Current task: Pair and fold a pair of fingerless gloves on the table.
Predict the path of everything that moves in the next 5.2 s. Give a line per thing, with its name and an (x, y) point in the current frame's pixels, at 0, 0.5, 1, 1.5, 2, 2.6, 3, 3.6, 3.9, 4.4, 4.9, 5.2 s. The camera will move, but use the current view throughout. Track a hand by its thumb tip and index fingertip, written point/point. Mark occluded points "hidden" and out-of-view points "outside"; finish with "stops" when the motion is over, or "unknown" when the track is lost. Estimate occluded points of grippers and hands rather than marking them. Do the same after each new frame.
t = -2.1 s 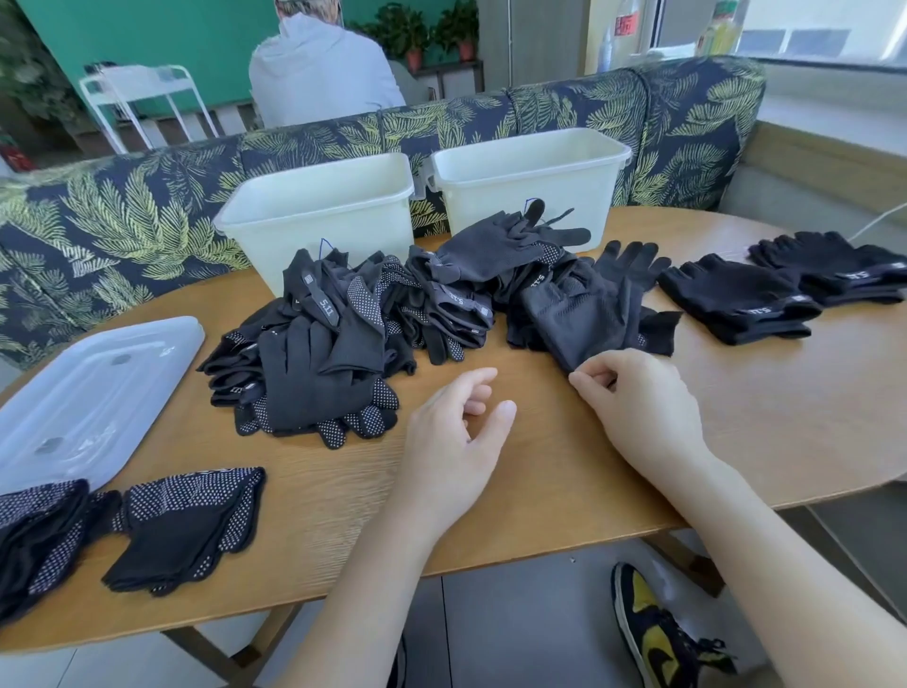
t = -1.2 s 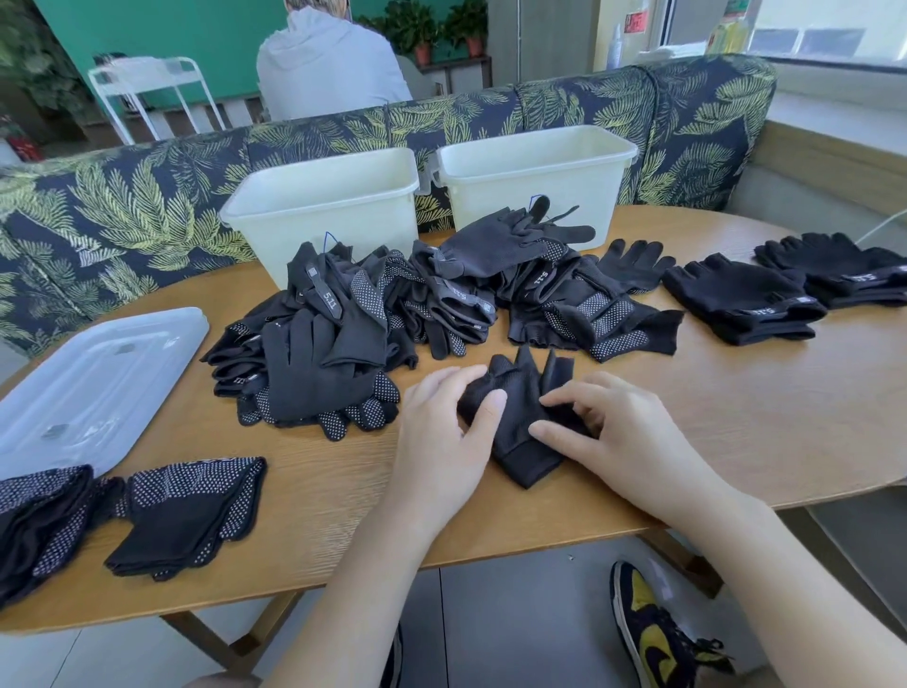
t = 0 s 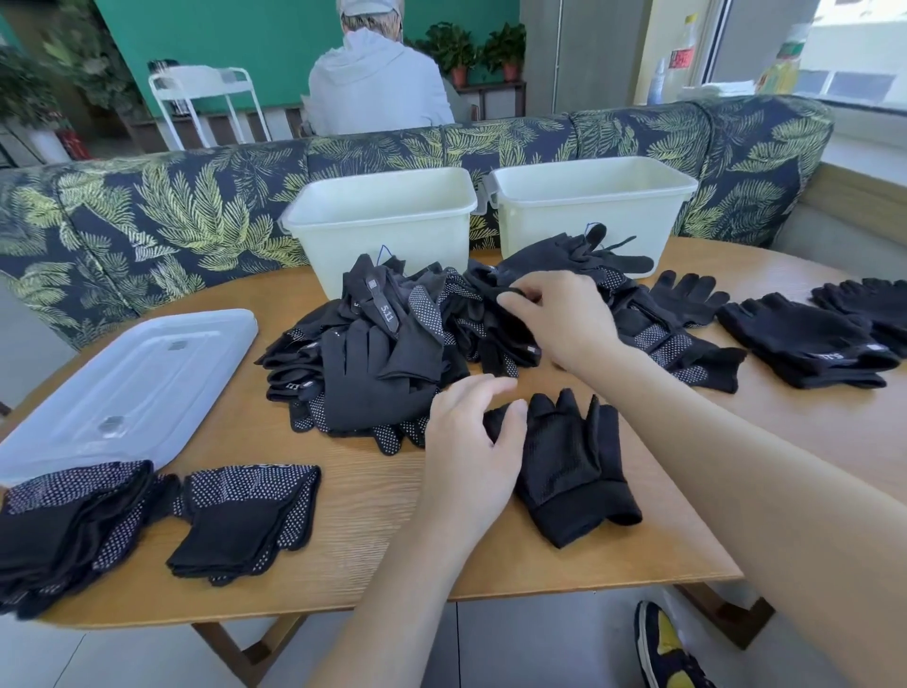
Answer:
black fingerless glove with 5.11 strap: (499, 301) (511, 246) (531, 385) (533, 414) (555, 401) (579, 428) (573, 444) (556, 452) (565, 455) (587, 472) (586, 464) (592, 471)
left hand: (517, 400)/(518, 378) (500, 364)/(494, 328) (503, 372)/(493, 337) (494, 414)/(503, 360) (527, 417)/(524, 350) (504, 417)/(533, 377) (516, 433)/(533, 388) (553, 445)/(526, 405) (552, 445)/(541, 409) (598, 495)/(573, 434) (612, 510)/(586, 448) (579, 483)/(558, 442)
right hand: (504, 291)/(510, 306) (547, 197)/(546, 210) (544, 393)/(540, 377) (618, 380)/(607, 394) (620, 374)/(585, 418) (619, 403)/(624, 433) (615, 426)/(619, 451) (579, 452)/(563, 435) (582, 458)/(566, 439) (562, 409)/(565, 407) (583, 399)/(588, 397) (615, 442)/(609, 437)

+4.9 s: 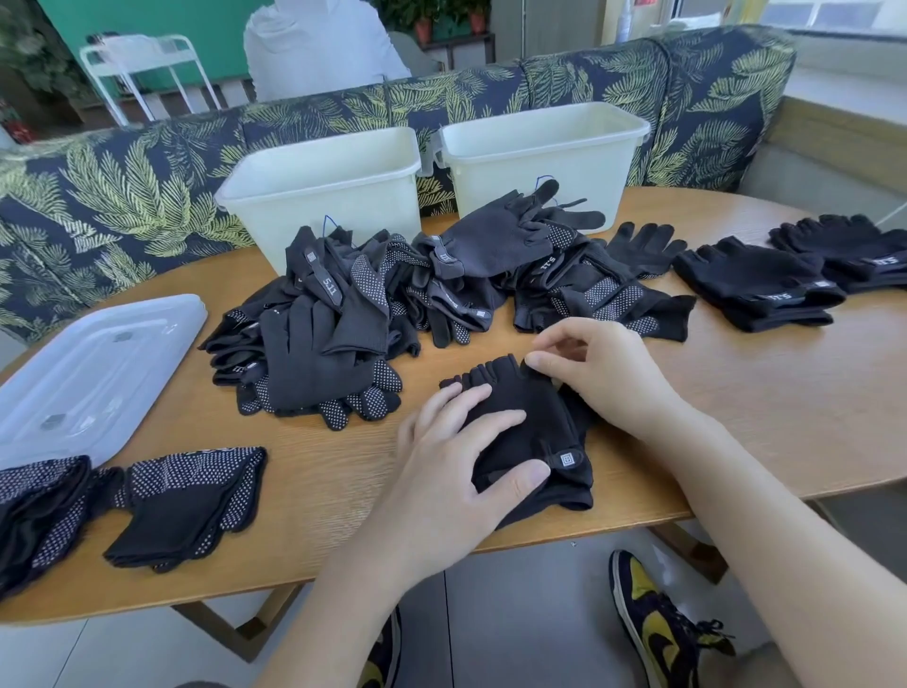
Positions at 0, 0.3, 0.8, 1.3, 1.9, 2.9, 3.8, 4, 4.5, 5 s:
black fingerless glove: (561, 492) (561, 492) (551, 564) (584, 617) (660, 536) outside (871, 269) (875, 279) (885, 286) (885, 268)
black fingerless glove with 5.11 strap: (524, 423) (518, 423) (515, 456) (546, 498) (607, 441) (878, 227) (851, 242) (854, 250) (868, 258) (870, 248)
left hand: (546, 466)/(529, 407) (511, 443)/(498, 404) (497, 543)/(484, 482) (530, 498)/(563, 517) (619, 480)/(596, 414) outside/(895, 165) (883, 241)/(855, 228) (890, 254)/(851, 246) (899, 236)/(842, 233) (689, 332)/(691, 315)
right hand: (530, 358)/(535, 356) (549, 399)/(546, 394) (543, 589)/(526, 485) (586, 632)/(570, 539) (725, 464)/(678, 407) outside outside/(900, 226) outside/(898, 238) outside (825, 285)/(812, 278)

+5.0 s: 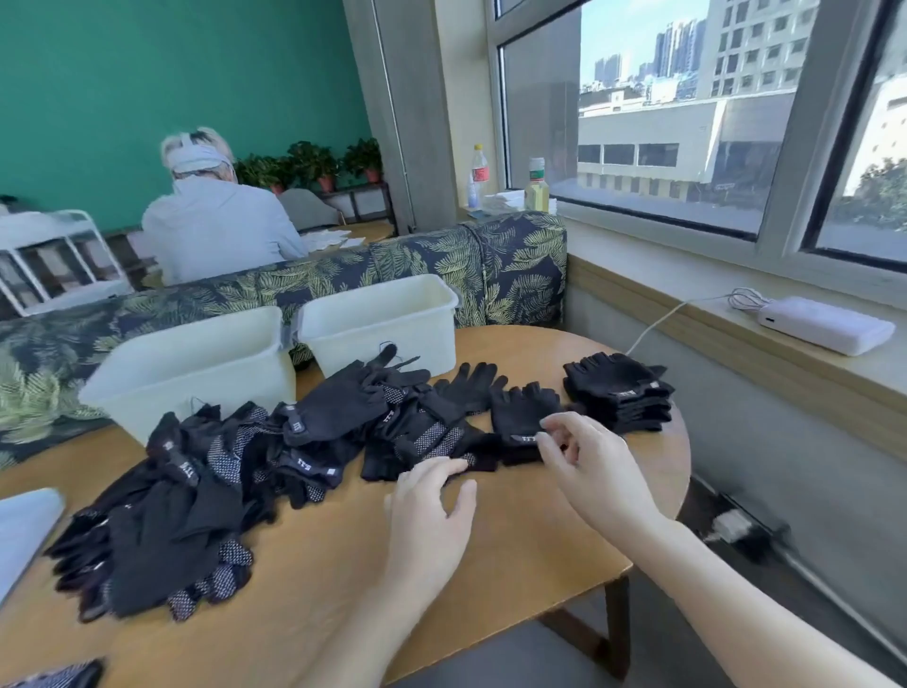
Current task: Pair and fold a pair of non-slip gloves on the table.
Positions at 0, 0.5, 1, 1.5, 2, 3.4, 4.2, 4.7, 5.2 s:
black dotted non-slip glove: (424, 433) (424, 433) (412, 442) (350, 518) (351, 538) (285, 598) (268, 610) (232, 636) outside
left hand: (468, 479)/(471, 463) (361, 550)/(354, 517) (353, 533)/(348, 501) (317, 527)/(306, 485) (303, 535)/(302, 527) (302, 639)/(302, 614) (299, 678)/(301, 625) (284, 615)/(286, 612) (252, 523)/(258, 534)
right hand: (543, 434)/(541, 425) (413, 491)/(430, 467) (397, 472)/(398, 471) (340, 492)/(336, 493) (354, 482)/(353, 486) (311, 681)/(313, 614) (319, 659)/(327, 651) (314, 584)/(325, 597) (312, 614)/(300, 590)

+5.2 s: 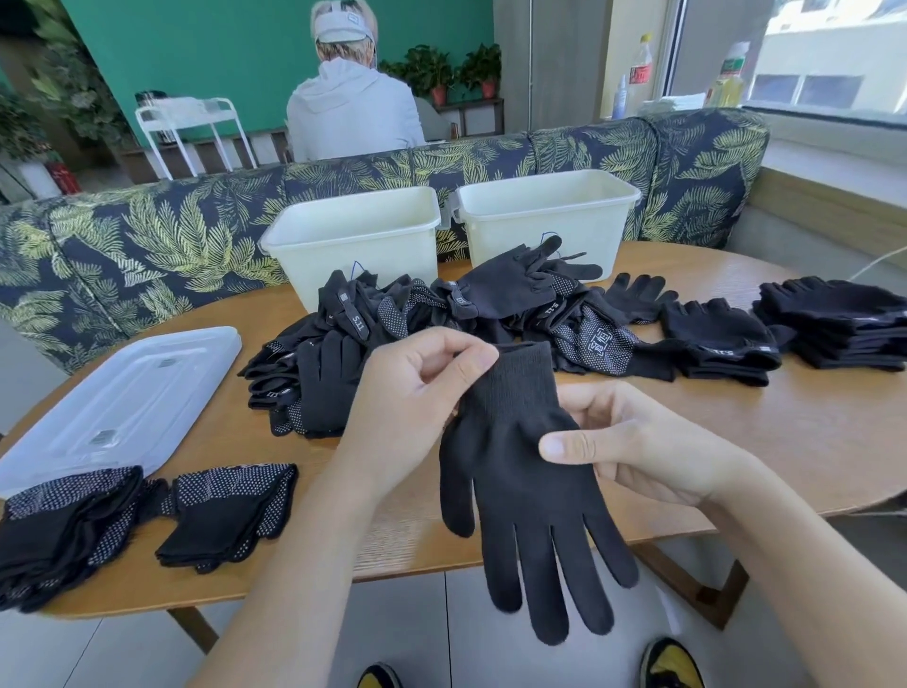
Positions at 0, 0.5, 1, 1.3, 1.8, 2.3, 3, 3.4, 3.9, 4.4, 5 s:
black dotted non-slip glove: (601, 346) (601, 346) (599, 340) (592, 336) (574, 350) (522, 361) (538, 365) (552, 372) (509, 358) (536, 383) (541, 464)
left hand: (486, 351)/(494, 362) (491, 415)/(490, 379) (477, 407)/(475, 379) (482, 388)/(480, 366) (567, 391)/(553, 355) (514, 356)/(512, 352) (445, 307)/(464, 291) (537, 347)/(540, 314) (481, 321)/(486, 289) (504, 334)/(519, 300) (512, 403)/(529, 361)
right hand: (540, 451)/(511, 432) (549, 426)/(559, 431) (596, 362)/(604, 360) (596, 354)/(603, 361) (584, 309)/(579, 332) (567, 299)/(544, 322) (559, 296)/(550, 324) (551, 302)/(539, 310) (566, 292)/(537, 292) (561, 344)/(548, 341) (567, 475)/(525, 472)

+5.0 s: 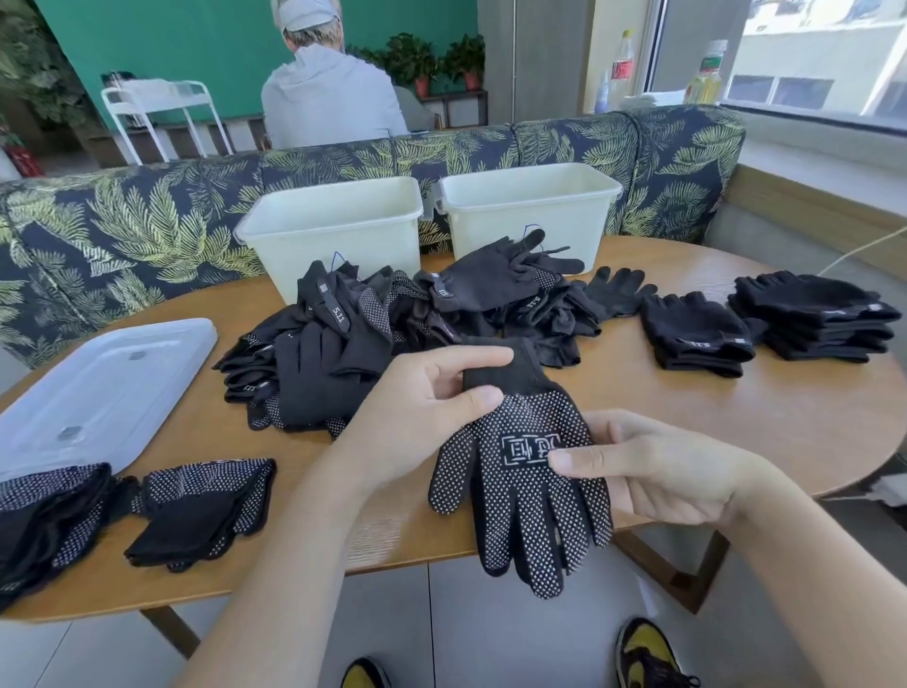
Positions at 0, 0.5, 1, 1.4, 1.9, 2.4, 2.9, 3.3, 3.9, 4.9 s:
black dotted non-slip glove: (526, 566) hidden hidden hidden (511, 483) (511, 479) (511, 472) (512, 471) (485, 448) (483, 435)
black dotted non-slip glove: (523, 454) (515, 466) (512, 472) (513, 473) (512, 471) (514, 469) (516, 462) (515, 461) (489, 439) (485, 425)
left hand: (494, 394)/(512, 352) (483, 426)/(493, 383) (484, 424)/(489, 381) (479, 413)/(487, 371) (479, 414)/(462, 383) (478, 396)/(474, 387) (479, 376)/(474, 376) (473, 390)/(473, 383) (475, 366)/(484, 356) (474, 372)/(481, 356)
right hand: (549, 465)/(507, 462) (534, 462)/(503, 473) (555, 428)/(561, 451) (500, 407)/(507, 385) (502, 403)/(504, 394) (510, 388)/(517, 380) (509, 377)/(516, 356) (502, 390)/(504, 384) (477, 463)/(470, 416) (477, 480)/(466, 461)

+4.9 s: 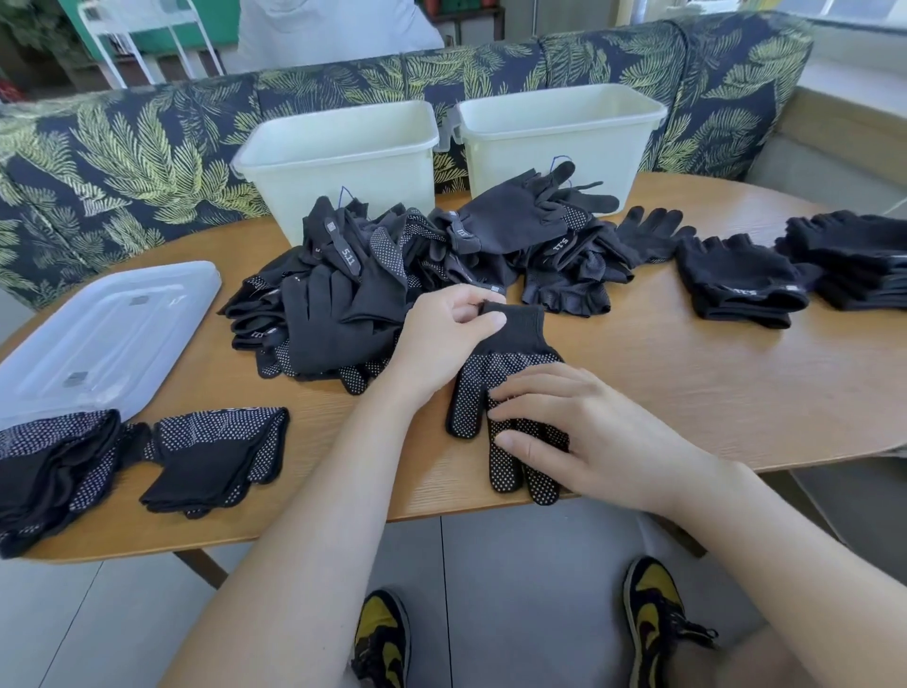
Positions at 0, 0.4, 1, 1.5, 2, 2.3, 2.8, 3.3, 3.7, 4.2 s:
black dotted non-slip glove: (507, 386) (518, 386) (549, 431) (546, 429) (541, 435) (539, 433) (499, 416) (406, 433) (226, 460) (193, 455)
black dotted non-slip glove: (509, 376) (523, 379) (552, 413) (546, 417) (540, 424) (538, 422) (499, 404) (405, 419) (223, 447) (190, 443)
left hand: (497, 320)/(505, 302) (500, 311)/(509, 290) (527, 435)/(537, 413) (538, 454)/(536, 452) (520, 426)/(536, 415) (517, 423)/(530, 413) (482, 392)/(430, 322) (389, 438)/(332, 358) (179, 459)/(89, 396) (151, 432)/(96, 382)
right hand: (502, 434)/(489, 413) (530, 442)/(519, 419) (624, 386)/(613, 393) (566, 377)/(565, 358) (553, 399)/(566, 388) (559, 397)/(560, 364) (535, 392)/(520, 369) (440, 397)/(433, 377) (268, 419)/(268, 411) (224, 421)/(220, 426)

